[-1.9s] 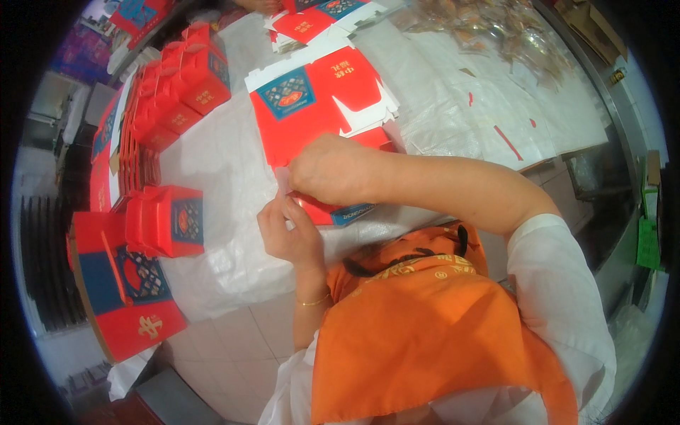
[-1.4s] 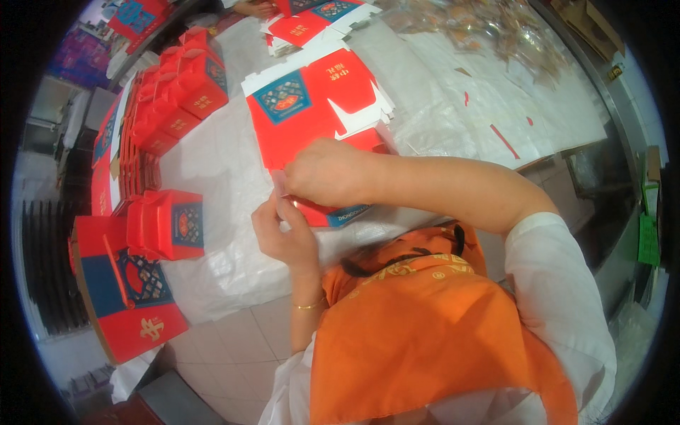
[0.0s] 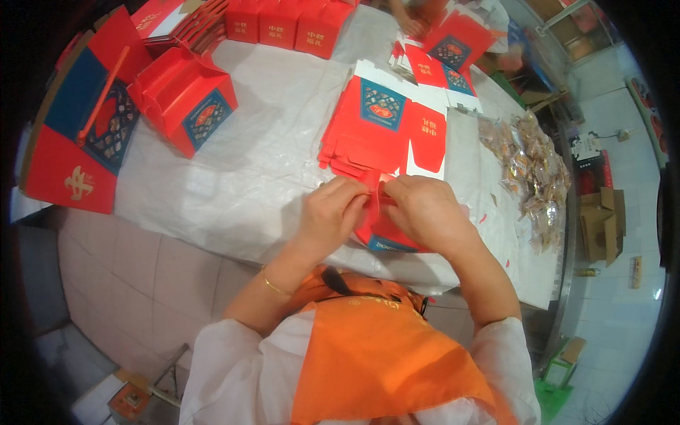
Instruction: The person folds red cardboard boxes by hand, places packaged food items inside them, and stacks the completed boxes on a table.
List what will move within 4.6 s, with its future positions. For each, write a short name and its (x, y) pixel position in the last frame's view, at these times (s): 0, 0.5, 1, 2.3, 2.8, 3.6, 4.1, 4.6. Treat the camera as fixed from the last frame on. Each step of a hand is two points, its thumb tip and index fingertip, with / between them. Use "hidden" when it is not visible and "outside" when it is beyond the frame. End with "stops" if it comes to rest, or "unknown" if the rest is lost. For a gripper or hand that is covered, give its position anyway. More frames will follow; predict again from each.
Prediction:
red cardboard gift box: (391, 215) (396, 215) (398, 217) (401, 217) (400, 215) (399, 212) (388, 211) (384, 199)
left hand: (363, 199)/(363, 193) (367, 200)/(369, 187) (375, 208)/(376, 196) (384, 206)/(384, 198) (375, 194)/(376, 187) (346, 184)/(343, 185) (335, 218)/(332, 189) (331, 199)/(331, 176)
right hand: (395, 208)/(395, 201) (402, 205)/(398, 199) (403, 207)/(401, 203) (405, 205)/(406, 203) (404, 205)/(407, 199) (415, 206)/(415, 196) (463, 220)/(482, 198) (419, 232)/(441, 184)

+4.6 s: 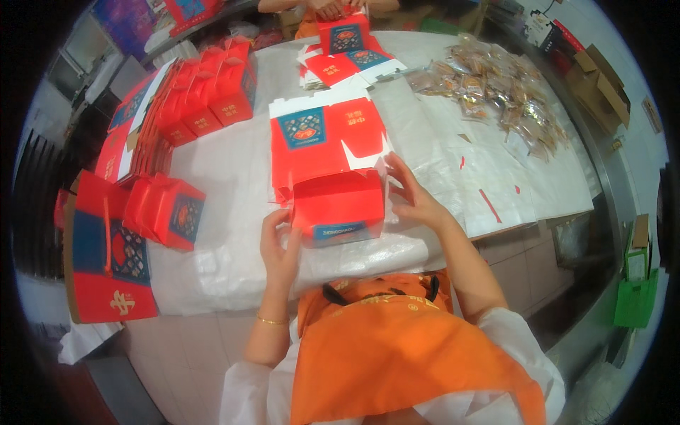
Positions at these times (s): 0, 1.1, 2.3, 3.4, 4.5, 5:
red cardboard gift box: (339, 204) (386, 213) (363, 216) (353, 220) stops
left hand: (296, 229)/(286, 211) (330, 217)/(332, 197) (321, 214)/(319, 181) (310, 219)/(304, 215) (309, 220)/(305, 210) (311, 219)/(309, 208)
right hand: (388, 214)/(386, 159) (431, 217)/(430, 198) (348, 208)/(351, 200) (337, 221)/(337, 216) (325, 215)/(326, 211) (330, 217)/(330, 214)

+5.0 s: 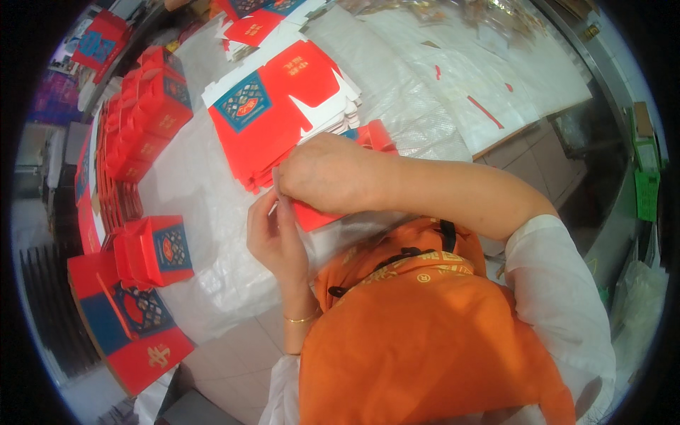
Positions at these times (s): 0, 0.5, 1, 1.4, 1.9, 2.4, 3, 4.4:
red cardboard gift box: (331, 186) (337, 186) (340, 186) (333, 170) (331, 173) (330, 174) (327, 176) (294, 209)
left hand: (284, 199)/(277, 188) (286, 193)/(287, 186) (291, 192)/(290, 184) (270, 197)/(265, 188) (280, 207)/(273, 197) (278, 215)/(269, 204) (298, 201)/(262, 168) (322, 246)/(236, 240)
right hand: (303, 189)/(303, 186) (332, 176)/(335, 173) (330, 180)/(328, 175) (389, 85)/(378, 80) (381, 138)/(380, 131) (390, 128)/(384, 117) (372, 176)/(346, 110) (287, 147)/(289, 160)

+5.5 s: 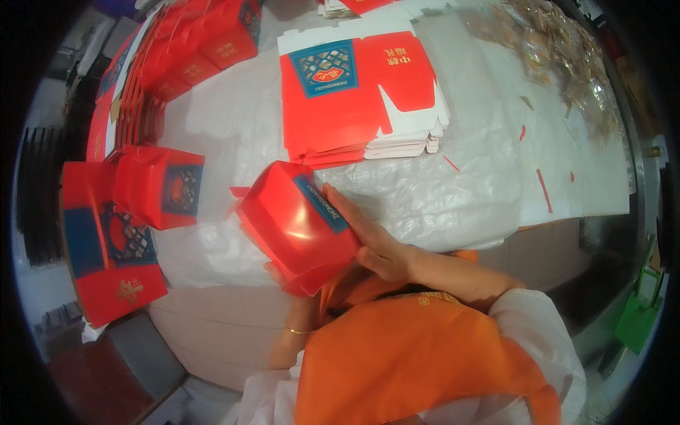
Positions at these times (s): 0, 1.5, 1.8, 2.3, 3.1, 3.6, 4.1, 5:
red cardboard gift box: (297, 225) (298, 228) (299, 228) (291, 224) (295, 229) (302, 231) (308, 230) (283, 198)
left hand: (256, 260)/(278, 222) (273, 256)/(275, 225) (283, 253)/(276, 226) (254, 242)/(262, 216) (235, 243)/(254, 210) (242, 245)/(262, 210) (234, 241)/(252, 208) (309, 257)/(236, 249)

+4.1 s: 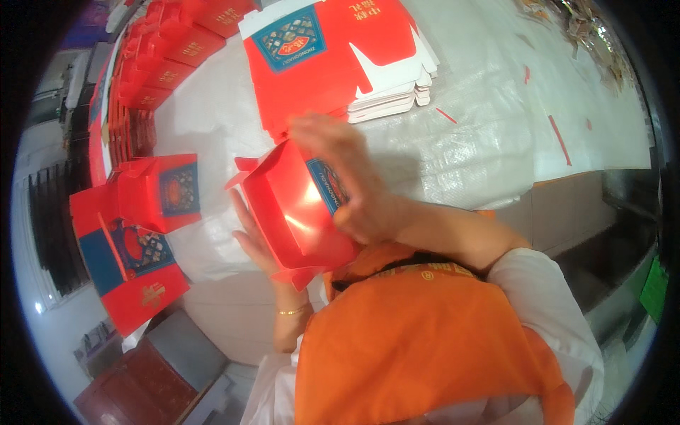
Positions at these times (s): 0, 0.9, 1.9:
red cardboard gift box: (295, 210) (271, 180) (262, 194)
left hand: (233, 230)/(248, 194) (307, 236)/(234, 239) (296, 226)/(218, 236)
right hand: (320, 214)/(297, 141) (623, 361)/(573, 397) outside

